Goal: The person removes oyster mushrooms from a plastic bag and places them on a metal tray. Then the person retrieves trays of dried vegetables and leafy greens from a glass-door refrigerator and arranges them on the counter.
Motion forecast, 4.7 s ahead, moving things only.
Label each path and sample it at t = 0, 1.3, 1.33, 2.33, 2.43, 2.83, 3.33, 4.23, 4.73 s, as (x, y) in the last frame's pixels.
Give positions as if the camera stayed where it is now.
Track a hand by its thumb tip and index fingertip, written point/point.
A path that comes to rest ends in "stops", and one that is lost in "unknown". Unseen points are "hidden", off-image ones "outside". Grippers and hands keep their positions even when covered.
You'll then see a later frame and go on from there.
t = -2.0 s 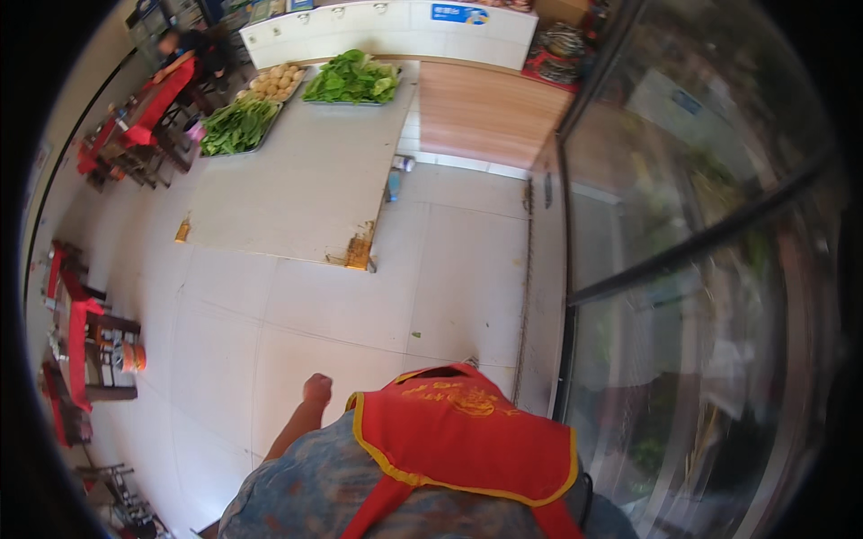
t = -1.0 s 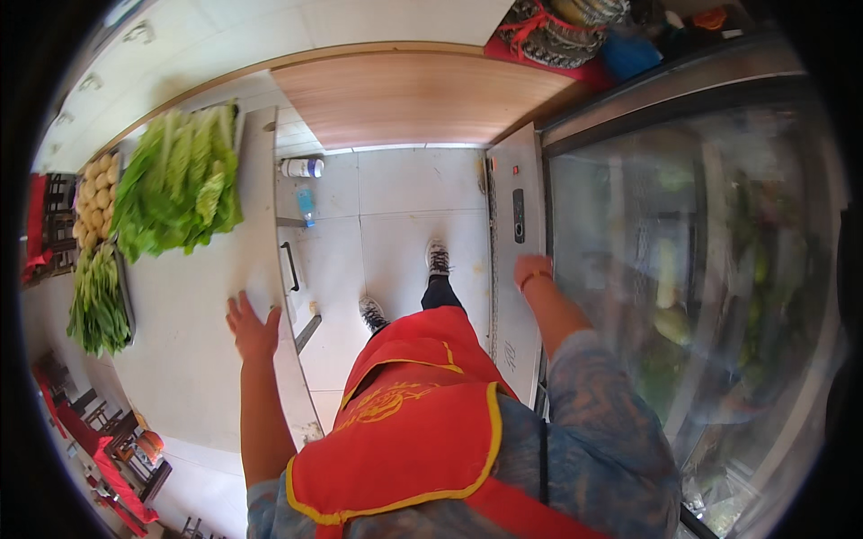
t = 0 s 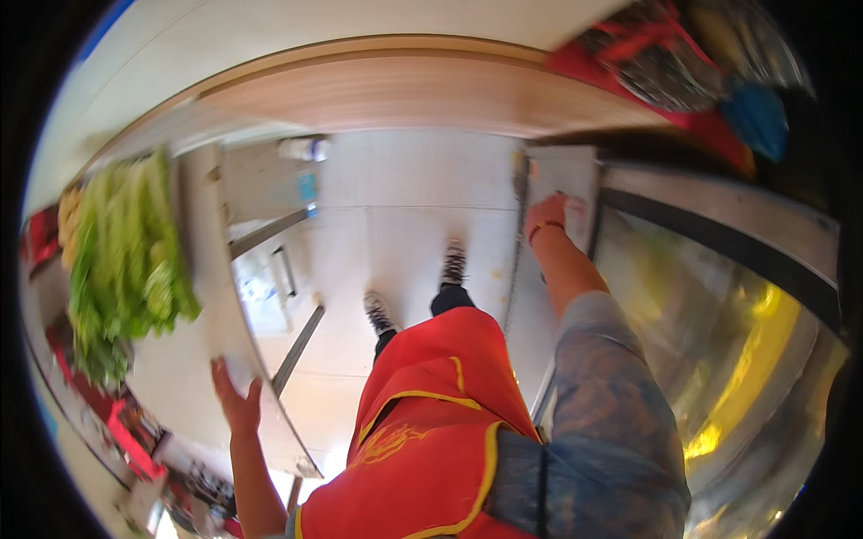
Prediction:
metal tray of light green lettuce: (132, 249) (161, 314) (164, 323) (190, 367) stops
sliding glass refrigerator door: (715, 350) (715, 350) (715, 350) (715, 350) (715, 350) (752, 441) (698, 492) outside outside
metal tray of long narrow green leaves: hidden hidden hidden (756, 490) (756, 490) (756, 490) (756, 490) (756, 490) (770, 423)
left hand: (253, 381)/(219, 356) (200, 362)/(190, 353) (197, 368)/(189, 357) (208, 410)/(207, 397) (191, 416)/(193, 407) (397, 472)/(399, 471) (546, 502)/(561, 500) (601, 478)/(616, 467) (517, 396)/(519, 375)
right hand: (533, 221)/(537, 214) (244, 269)/(256, 230) (252, 279)/(264, 240) (510, 406)/(516, 394) (535, 435)/(539, 425) (533, 448)/(533, 443) (515, 465)/(516, 460) (536, 496)/(539, 485) (729, 486)/(732, 475)

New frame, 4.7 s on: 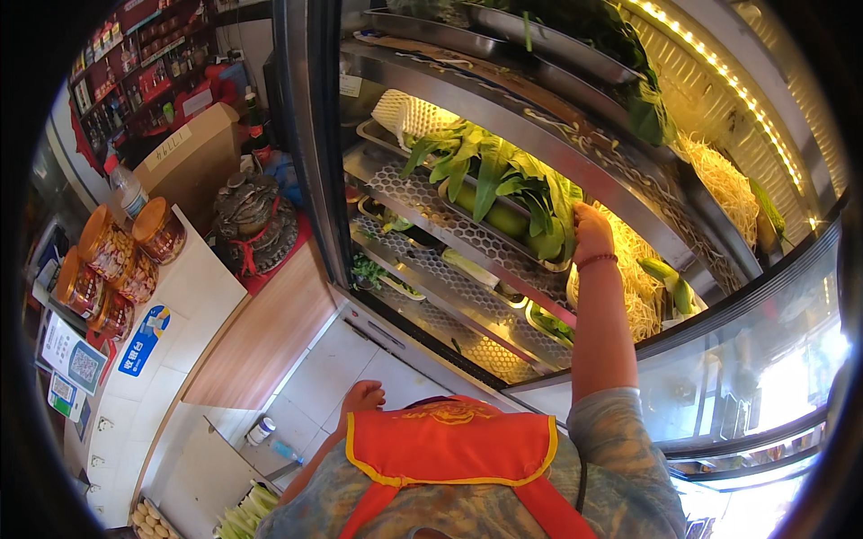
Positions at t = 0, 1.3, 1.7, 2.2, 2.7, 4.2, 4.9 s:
metal tray of long narrow green leaves: (499, 175) (359, 379) (232, 463) (191, 464) (201, 444) (174, 408) (174, 408)
small bunch of spinach leaves: (647, 101) (647, 101) (647, 101) (647, 101) (647, 101) (647, 101) (619, 106)
left hand: (379, 390)/(379, 385) (322, 432)/(320, 410) (264, 475)/(258, 463) (228, 475)/(227, 469) (255, 458)/(254, 458) (150, 485)/(145, 484) (271, 307)/(270, 294)
right hand: (576, 203)/(569, 202) (443, 331)/(433, 326) (391, 317)/(389, 318) (424, 293)/(423, 292) (412, 310)/(414, 310) (405, 213)/(405, 193) (626, 79)/(645, 101)

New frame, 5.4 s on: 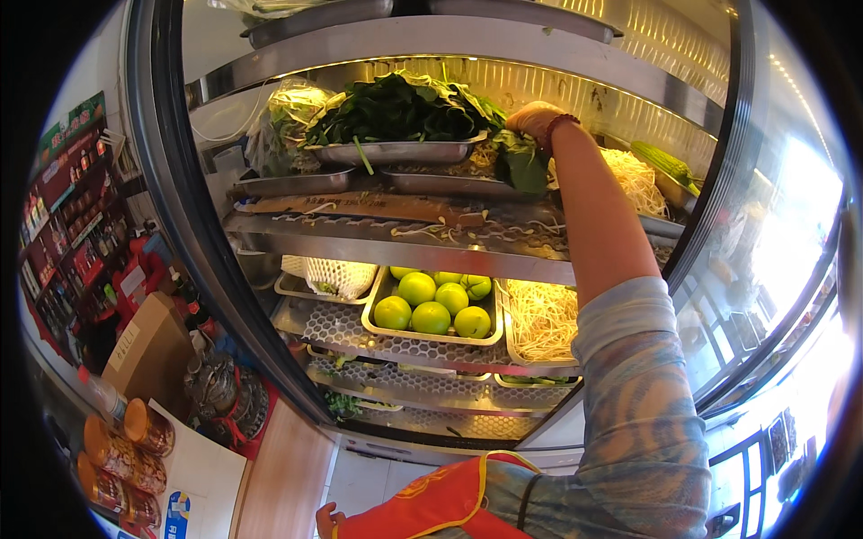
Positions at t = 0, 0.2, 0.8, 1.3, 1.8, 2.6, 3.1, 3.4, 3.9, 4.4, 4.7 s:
metal tray of spinach: (401, 119) (401, 119) (401, 119) (396, 119) (412, 112) (447, 263) (337, 392) (298, 478) outside hidden outside
small bunch of spinach leaves: (519, 152) (539, 137) (475, 93) (468, 96) (495, 85) (586, 194) hidden hidden hidden hidden hidden
left hand: (336, 509)/(329, 502) (336, 509)/(328, 500) (343, 504)/(336, 495) (348, 493)/(343, 484) (340, 411)/(340, 401) (308, 222)/(341, 199) (233, 418)/(245, 390) outside/(244, 515) unknown
right hand: (509, 129)/(522, 133) (519, 96)/(527, 104) (477, 72)/(487, 81) (469, 100)/(480, 117) (507, 110)/(508, 105) (548, 165)/(529, 147) (409, 307)/(362, 247) (295, 418)/(250, 406) outside unknown

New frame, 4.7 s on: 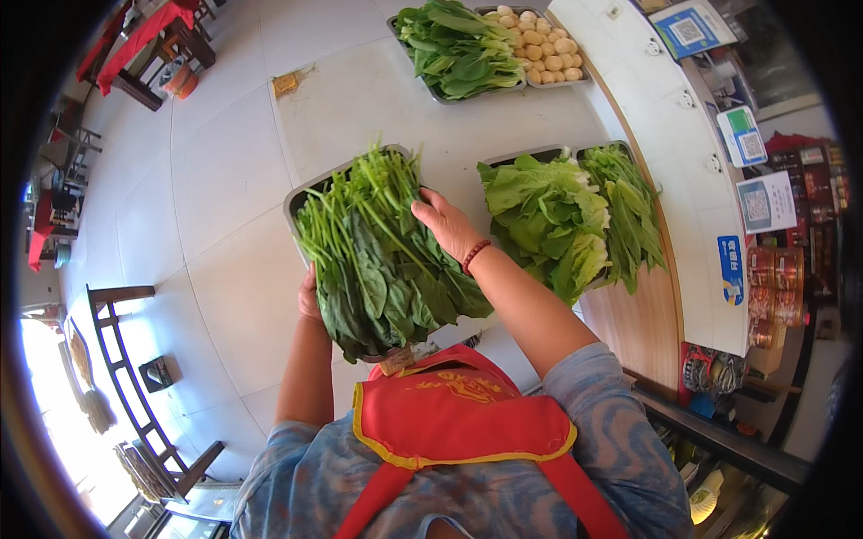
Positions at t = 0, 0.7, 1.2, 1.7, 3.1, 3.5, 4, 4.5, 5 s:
metal tray of spinach: (382, 253) (386, 243) (384, 242) (381, 242) (359, 248) (410, 132) (563, 118) stops
left hand: (311, 265)/(339, 248) (343, 245)/(319, 238) (345, 249)/(323, 241) (354, 251)/(325, 243) (308, 281)/(304, 275) (321, 155)/(322, 145) (531, 113)/(528, 108) (530, 113)/(530, 112) (527, 124)/(532, 125)
right hand: (417, 203)/(418, 194) (415, 217)/(427, 195) (407, 218)/(409, 202) (392, 188)/(400, 179) (409, 212)/(414, 218) (490, 83)/(484, 100) (622, 97)/(618, 112) (615, 93)/(610, 105) (627, 108)/(624, 114)

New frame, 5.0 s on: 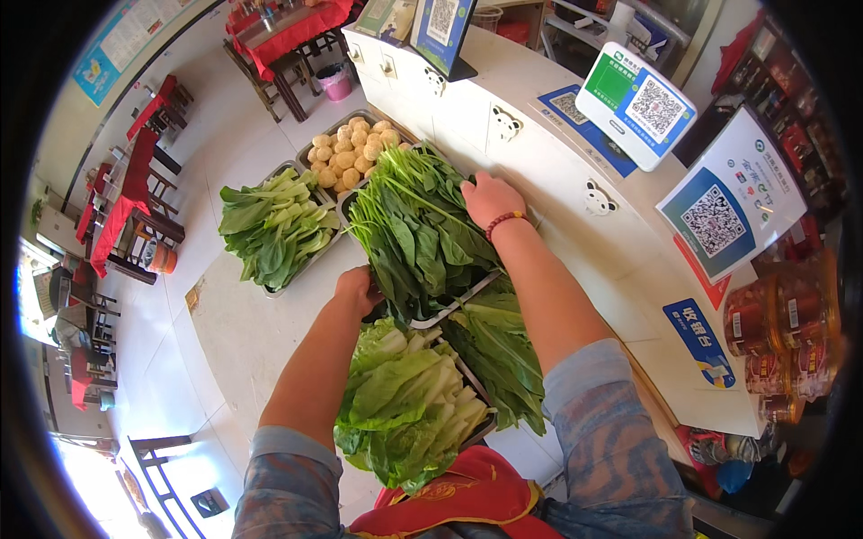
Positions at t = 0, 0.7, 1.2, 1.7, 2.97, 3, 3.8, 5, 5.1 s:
metal tray of spinach: (422, 232) (423, 235) (455, 239) stops
left hand: (373, 268)/(379, 266) (372, 274)/(385, 274) (344, 283)/(345, 263) (403, 503)/(417, 494) outside outside unknown
right hand: (467, 184)/(480, 187) (481, 191)/(493, 200) (610, 413)/(613, 400) outside unknown

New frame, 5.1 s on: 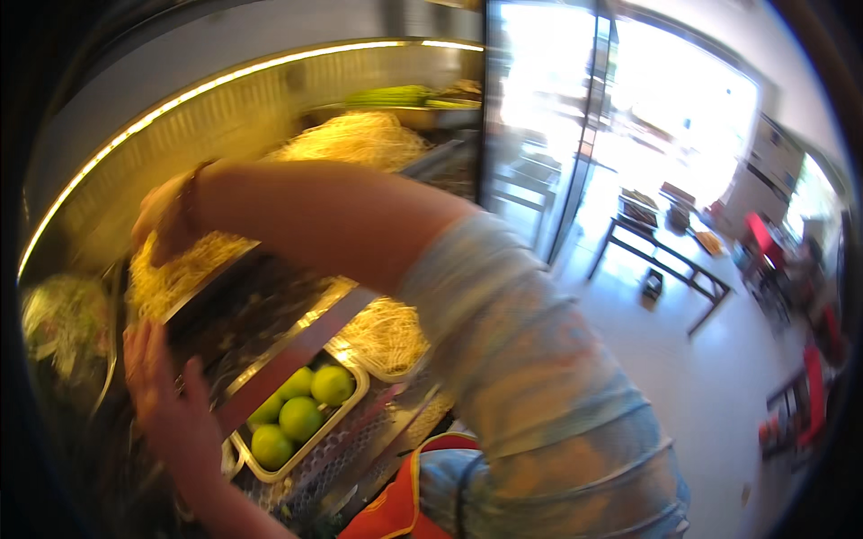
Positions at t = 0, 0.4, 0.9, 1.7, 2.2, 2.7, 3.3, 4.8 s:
metal tray of flat green beans: outside outside hidden hidden hidden hidden outside (638, 527)
left hand: (176, 368)/(153, 326) (207, 359)/(173, 319) (219, 348)/(181, 310) (215, 343)/(174, 310) unknown
right hand: (159, 271)/(147, 248) (179, 193)/(190, 169) unknown

